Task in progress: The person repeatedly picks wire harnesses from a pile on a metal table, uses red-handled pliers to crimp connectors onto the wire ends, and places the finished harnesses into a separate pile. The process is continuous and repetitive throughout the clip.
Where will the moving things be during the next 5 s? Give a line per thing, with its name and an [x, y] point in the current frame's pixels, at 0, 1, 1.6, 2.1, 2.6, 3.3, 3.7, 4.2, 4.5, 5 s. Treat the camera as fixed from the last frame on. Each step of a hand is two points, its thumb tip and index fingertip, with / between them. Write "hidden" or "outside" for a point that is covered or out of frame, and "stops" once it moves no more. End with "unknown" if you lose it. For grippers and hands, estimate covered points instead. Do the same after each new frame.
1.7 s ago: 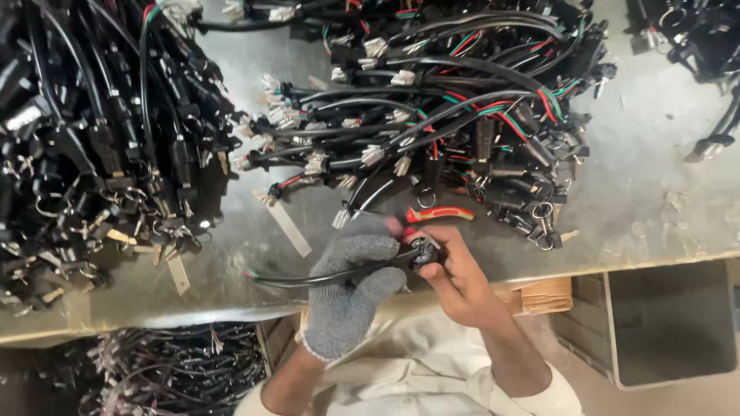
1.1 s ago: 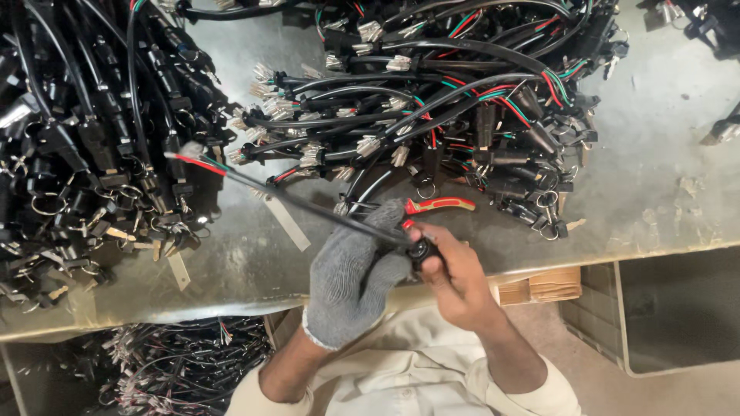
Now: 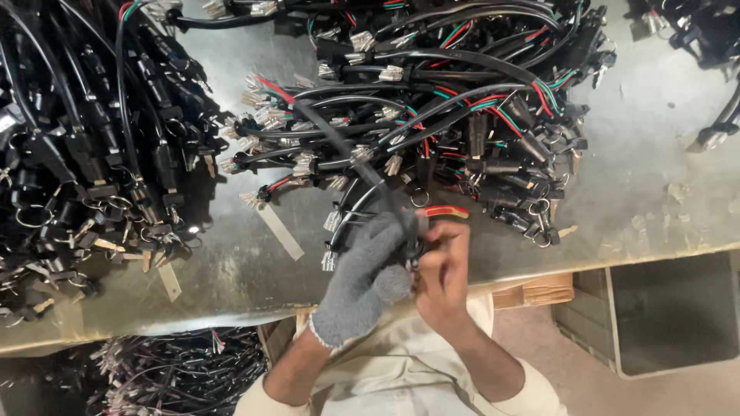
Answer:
red-handled pliers: [431, 216] [427, 258] [419, 265] [428, 271] [427, 288] [408, 247] [415, 232] stops
black key-switch wire harness: [370, 179] [437, 223] [409, 202] [449, 202] [456, 243] [164, 264] hidden hidden hidden hidden
black key-switch wire harness: hidden hidden hidden hidden hidden hidden [526, 77] [429, 208] [472, 227] [407, 278]
left hand: [403, 270]/[407, 230] [382, 294]/[369, 242] [399, 296]/[367, 239] [374, 286]/[381, 247] [404, 338]/[404, 267] [192, 258]/[161, 226] [328, 246]/[292, 213] [455, 283]/[441, 232] [433, 289]/[441, 289] [294, 288]/[344, 227]
right hand: [422, 245]/[426, 236] [435, 269]/[422, 236] [400, 279]/[413, 247] [424, 278]/[429, 259] [396, 280]/[408, 258] [380, 263]/[406, 215] [530, 94]/[548, 84] [453, 259]/[448, 254] [492, 239]/[460, 254] [412, 309]/[414, 290]

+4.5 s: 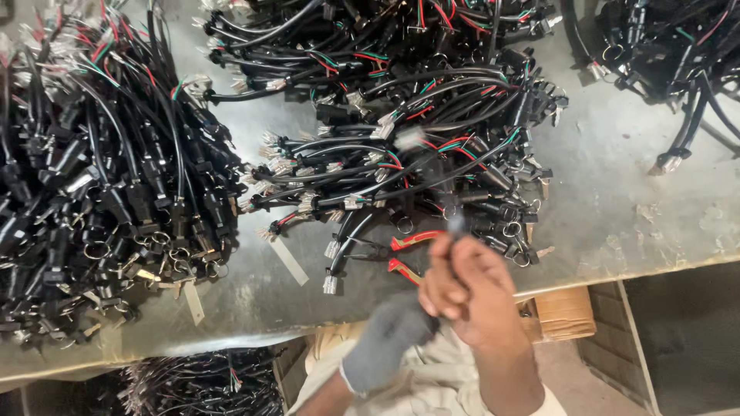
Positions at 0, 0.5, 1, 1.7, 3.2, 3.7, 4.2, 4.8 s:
black key-switch wire harness: [453, 248] [393, 293] [405, 289] [417, 290] [429, 215] [333, 289] [327, 286] [342, 265]
left hand: [424, 308]/[433, 309] [293, 297]/[335, 248] [362, 285]/[380, 247] [380, 303]/[405, 283] [385, 310]/[396, 289] [378, 296]/[365, 278] [383, 300]/[371, 273] [386, 290]/[373, 253]
right hand: [467, 257]/[439, 271] [404, 325]/[405, 307] [402, 303]/[401, 286] [412, 305]/[403, 282] [462, 216]/[424, 213] [404, 299]/[397, 270] [408, 299]/[393, 266] [405, 292]/[396, 274]

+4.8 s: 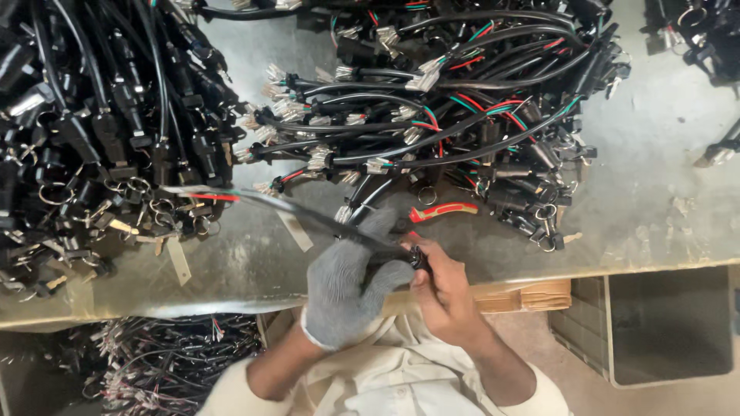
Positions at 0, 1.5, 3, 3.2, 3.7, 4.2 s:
red-handled pliers: [423, 222] [423, 222] [430, 271] [420, 260] [418, 267] [422, 277]
black key-switch wire harness: [353, 235] [352, 198] [427, 222] [401, 205] [407, 193] [419, 198]
left hand: [405, 268]/[393, 226] [405, 274]/[409, 260] [383, 299]/[385, 236] [395, 301]/[371, 234] [386, 290]/[366, 245] [388, 293]/[376, 247]
right hand: [417, 267]/[408, 247] [407, 274]/[410, 235] [394, 262]/[414, 245] [411, 271]/[411, 245] [393, 258]/[422, 256] [411, 278]/[421, 266]

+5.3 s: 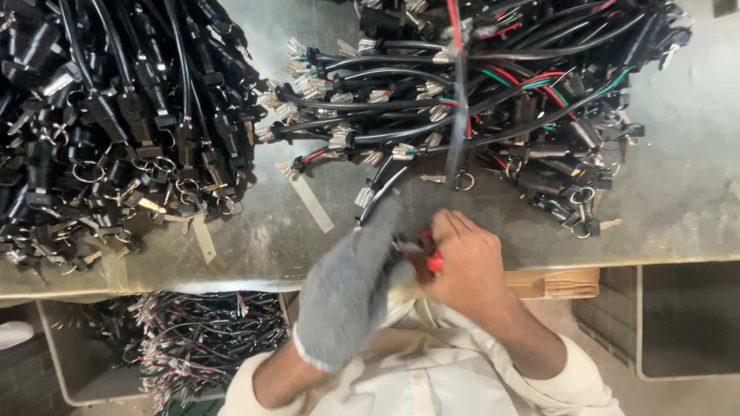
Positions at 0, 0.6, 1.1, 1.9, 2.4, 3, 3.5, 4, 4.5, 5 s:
red-handled pliers: [430, 251] [444, 208] stops
black key-switch wire harness: [454, 162] [163, 10] hidden hidden hidden hidden hidden hidden hidden hidden
black key-switch wire harness: hidden hidden outside outside outside outside outside outside [637, 40] [640, 187]
left hand: [403, 271]/[392, 221] [368, 258]/[336, 202] [372, 249]/[348, 209] [370, 280]/[355, 263] [358, 239]/[343, 213] [390, 259]/[383, 231] [411, 255]/[409, 226] [420, 257]/[418, 228] [422, 258]/[422, 229] [500, 285]/[482, 226]
right hand: [414, 256]/[432, 238] [531, 132]/[568, 105] outside [574, 13]/outside [573, 8]/outside [582, 0]/outside outside outside [630, 51]/[657, 28] [650, 215]/[593, 207]

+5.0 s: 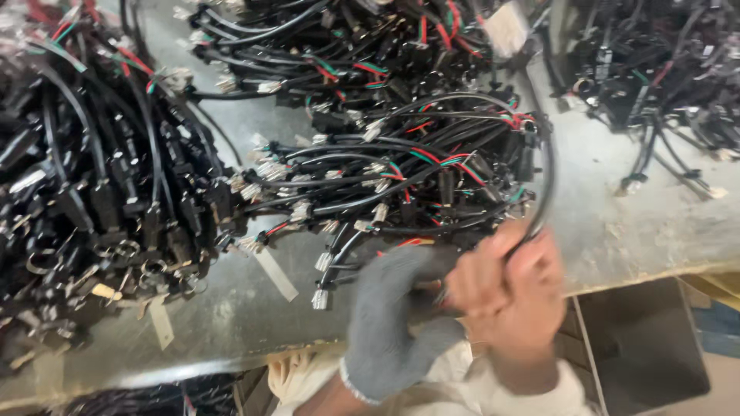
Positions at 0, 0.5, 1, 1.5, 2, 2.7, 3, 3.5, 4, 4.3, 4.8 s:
red-handled pliers: [395, 250] [395, 250] [395, 250] [395, 250] [395, 250] [395, 250] [395, 250] [395, 250] [395, 250] [391, 264] [425, 303]
black key-switch wire harness: [532, 229] [449, 342] [334, 270] [491, 339] [334, 263] [338, 255] [340, 288] [326, 294] [358, 229] [405, 232] [448, 253]
left hand: [451, 325]/[428, 273] [411, 306]/[433, 297] [380, 304]/[398, 294] [470, 372]/[454, 337] [374, 282]/[373, 265] [395, 301]/[380, 265] [406, 317]/[405, 295] [405, 329]/[403, 313] [365, 301]/[372, 269] [377, 314]/[379, 290] [404, 335]/[394, 274]
right hand: [542, 248]/[504, 247] [401, 364]/[398, 336] [428, 311]/[432, 302] [667, 300]/[616, 338] [381, 313]/[389, 279] [408, 297]/[396, 275] [401, 312]/[396, 309] [402, 340]/[370, 315] [386, 334]/[406, 267] [392, 291]/[399, 252] [409, 309]/[398, 292]

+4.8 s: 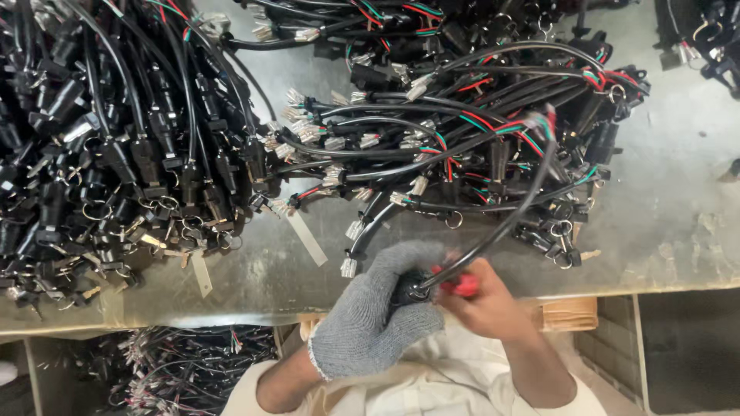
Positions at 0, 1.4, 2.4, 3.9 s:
red-handled pliers: [459, 283] [441, 284] [417, 243] [414, 244]
black key-switch wire harness: [491, 237] [457, 210] [165, 125] hidden
left hand: [432, 319]/[428, 254] [392, 291]/[396, 253] [189, 180]/[102, 122] [556, 260]/[561, 219]
right hand: [442, 286]/[431, 267] [430, 293]/[441, 268] [397, 260]/[430, 215] outside/[717, 27]

